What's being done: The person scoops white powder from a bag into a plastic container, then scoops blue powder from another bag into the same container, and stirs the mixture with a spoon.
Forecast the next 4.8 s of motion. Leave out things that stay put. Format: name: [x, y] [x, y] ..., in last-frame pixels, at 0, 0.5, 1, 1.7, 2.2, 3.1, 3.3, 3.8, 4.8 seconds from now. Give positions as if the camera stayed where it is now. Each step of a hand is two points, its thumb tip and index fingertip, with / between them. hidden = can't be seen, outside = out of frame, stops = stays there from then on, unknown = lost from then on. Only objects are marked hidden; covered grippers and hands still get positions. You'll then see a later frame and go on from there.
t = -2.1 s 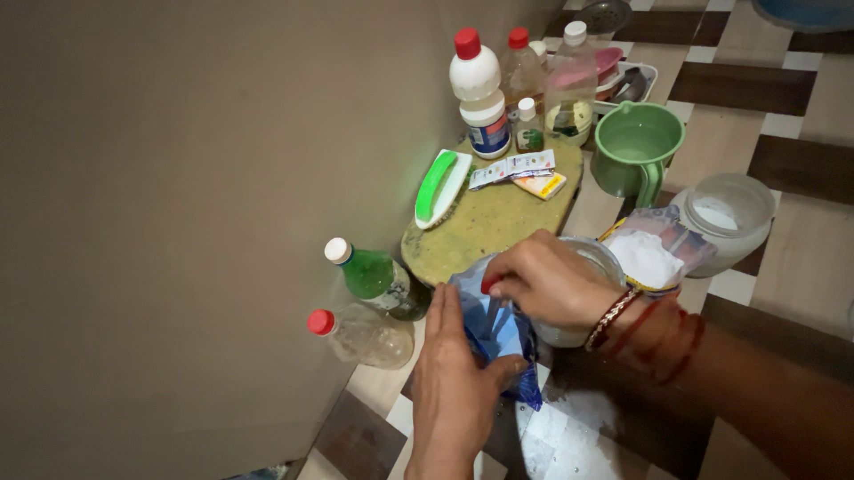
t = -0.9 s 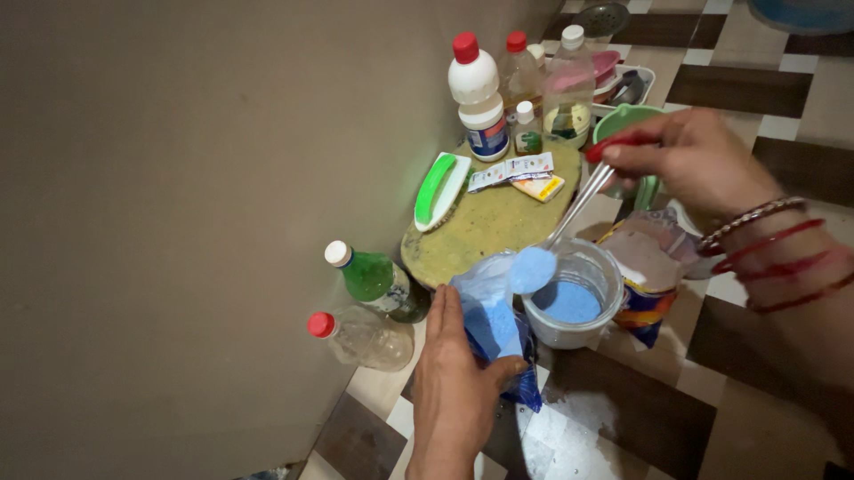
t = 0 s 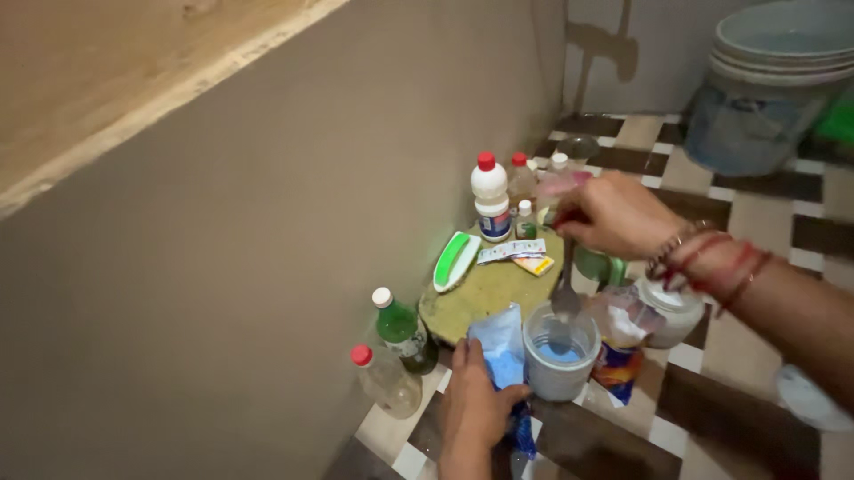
metal spoon with red handle tip: [567, 264] [662, 239] [648, 260] [644, 304] [642, 301] [654, 293] [664, 283] [754, 236] [666, 270]
left hand: [524, 393]/[469, 340] [523, 336]/[473, 304] [525, 382]/[500, 332] [518, 383]/[497, 341] [519, 377]/[502, 331] [533, 370]/[518, 327] [534, 372]/[519, 330] [541, 376]/[531, 334] [555, 376]/[531, 328]
right hand: [565, 231]/[564, 223] [668, 190]/[665, 186] [668, 239]/[661, 231] [648, 312]/[638, 303] [653, 296]/[647, 290] [707, 291]/[695, 285] [722, 283]/[710, 274] [832, 245]/[828, 236] [699, 280]/[693, 269]

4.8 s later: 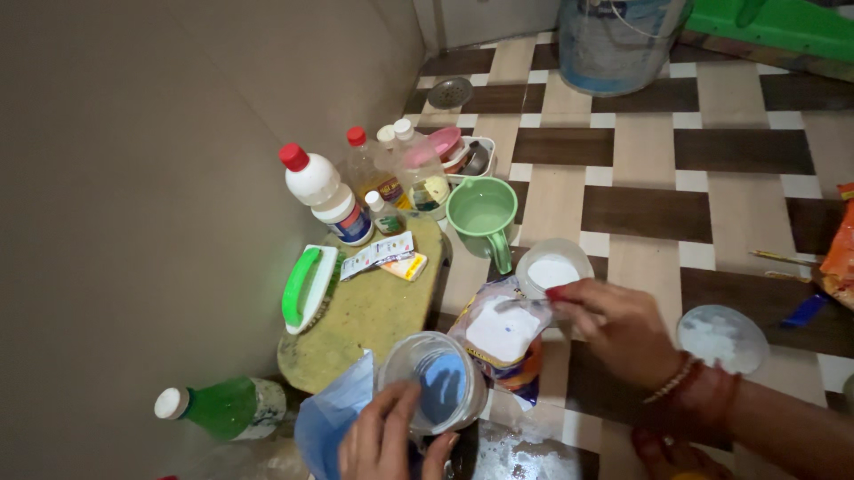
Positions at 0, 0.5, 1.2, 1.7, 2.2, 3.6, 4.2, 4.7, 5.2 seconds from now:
metal spoon with red handle tip: [532, 300] [508, 314] [496, 318] [520, 330] [526, 329] [565, 277] [518, 327] [536, 334] [526, 330]
left hand: [447, 439]/[413, 393] [453, 440]/[402, 386] [475, 443]/[423, 389] [463, 436]/[424, 387] [460, 440]/[423, 386] [458, 443]/[428, 385] stops
right hand: [562, 306]/[556, 295] [532, 323]/[521, 307] [516, 326]/[515, 316] [533, 322]/[530, 320] [565, 310]/[564, 326] [626, 275]/[621, 279] [533, 329]/[534, 325] [547, 320]/[549, 327] [561, 314]/[566, 329]

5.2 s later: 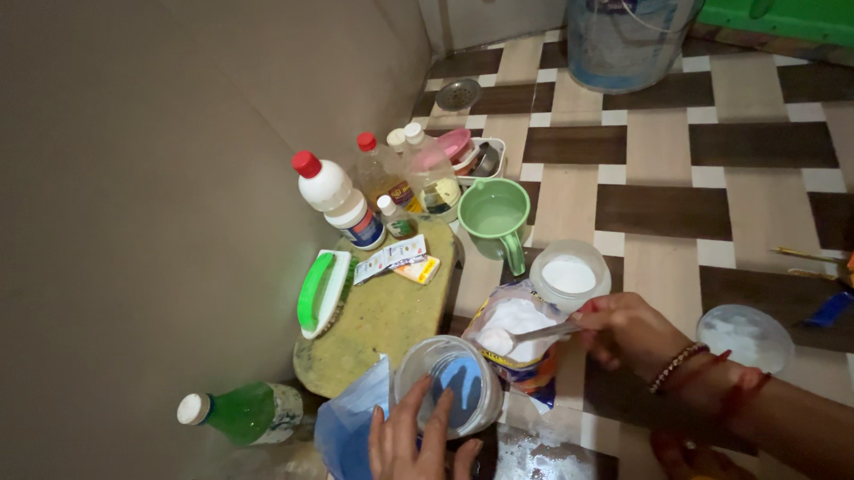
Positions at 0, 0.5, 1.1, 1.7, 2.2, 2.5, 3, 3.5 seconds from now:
metal spoon with red handle tip: [540, 332] [551, 322] [550, 321] [551, 325] [554, 327] [553, 324] [560, 320] [563, 310]
left hand: [473, 449]/[447, 392] [474, 449]/[448, 394] [477, 452]/[450, 394] [477, 446]/[456, 398] [478, 443]/[460, 396] [483, 435]/[461, 388] [488, 431]/[461, 377] [490, 420]/[443, 364]
right hand: [577, 315]/[582, 330] [601, 310]/[600, 321] [612, 312]/[610, 322] [610, 316]/[607, 326] [613, 321]/[610, 328] [608, 318]/[613, 326] [608, 312]/[609, 321] [615, 305]/[614, 312]

